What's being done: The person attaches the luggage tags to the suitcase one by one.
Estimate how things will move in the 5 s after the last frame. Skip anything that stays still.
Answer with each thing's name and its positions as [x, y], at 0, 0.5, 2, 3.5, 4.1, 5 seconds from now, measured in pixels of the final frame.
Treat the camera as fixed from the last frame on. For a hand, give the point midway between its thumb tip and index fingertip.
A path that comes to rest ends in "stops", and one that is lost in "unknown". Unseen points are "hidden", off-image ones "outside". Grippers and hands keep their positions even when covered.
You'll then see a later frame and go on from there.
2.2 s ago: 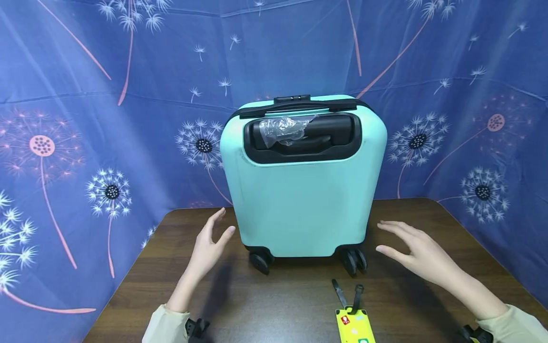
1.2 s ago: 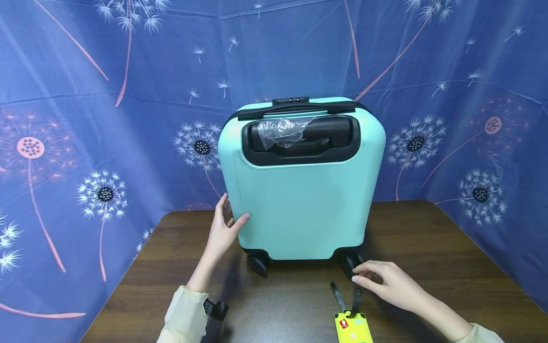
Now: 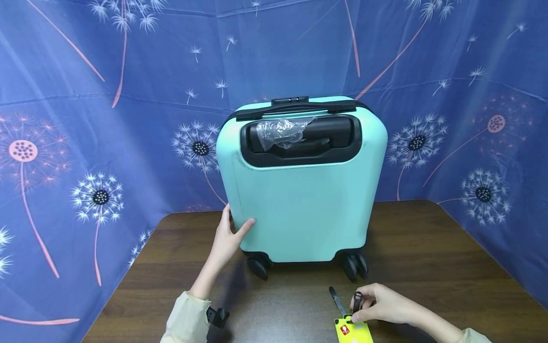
yellow luggage tag with black strap: [354, 333] [355, 334] [366, 313] [382, 272] [384, 256] [380, 219]
right hand: [362, 319] [361, 321] [370, 292] [391, 247] [395, 229] [393, 190]

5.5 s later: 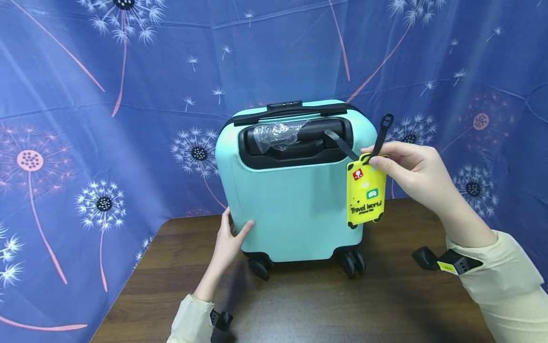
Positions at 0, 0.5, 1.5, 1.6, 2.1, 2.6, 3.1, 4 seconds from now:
yellow luggage tag with black strap: [366, 191] [354, 170] [337, 147] [336, 145] [336, 139] [330, 137] [325, 133] [321, 133]
right hand: [376, 161] [360, 134] [332, 110] [329, 109] [323, 109] [318, 106] [308, 108] [306, 108]

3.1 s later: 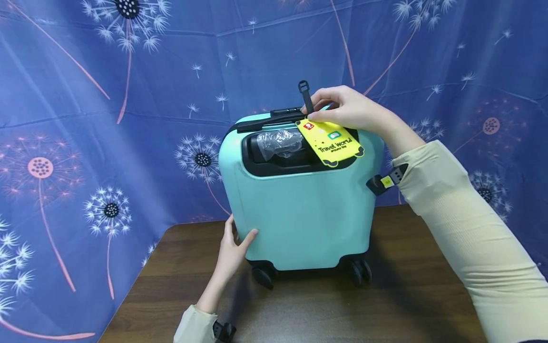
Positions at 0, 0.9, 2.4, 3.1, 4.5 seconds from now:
left hand: [249, 220] [240, 218] [219, 152] [237, 119] [292, 103]

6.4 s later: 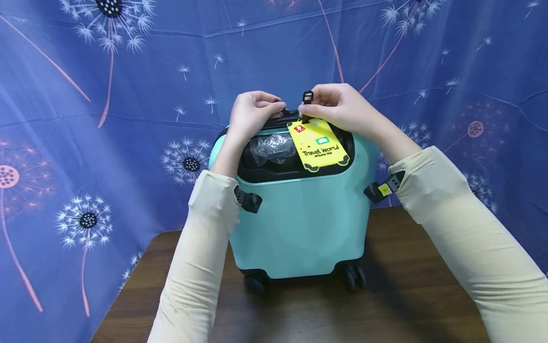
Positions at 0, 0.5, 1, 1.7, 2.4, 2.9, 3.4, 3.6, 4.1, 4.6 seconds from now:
left hand: [288, 100] [287, 97] [286, 104] [286, 108] [292, 108] stops
right hand: [307, 110] [303, 109] [302, 100] [304, 98] [304, 104] [304, 97] [302, 99] [303, 98] [301, 104] [300, 104]

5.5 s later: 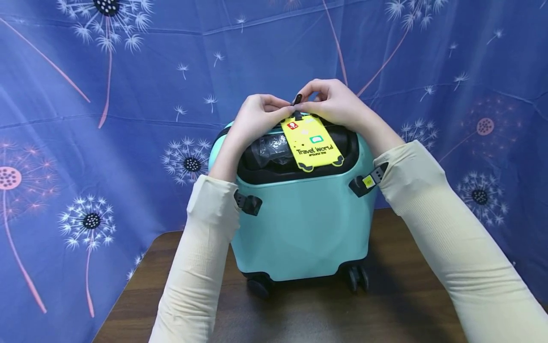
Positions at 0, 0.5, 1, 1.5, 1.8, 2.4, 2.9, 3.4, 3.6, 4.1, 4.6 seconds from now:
right hand: [302, 102] [301, 98] [301, 96] [301, 95] [302, 91] [302, 89] [303, 93] [302, 98] stops

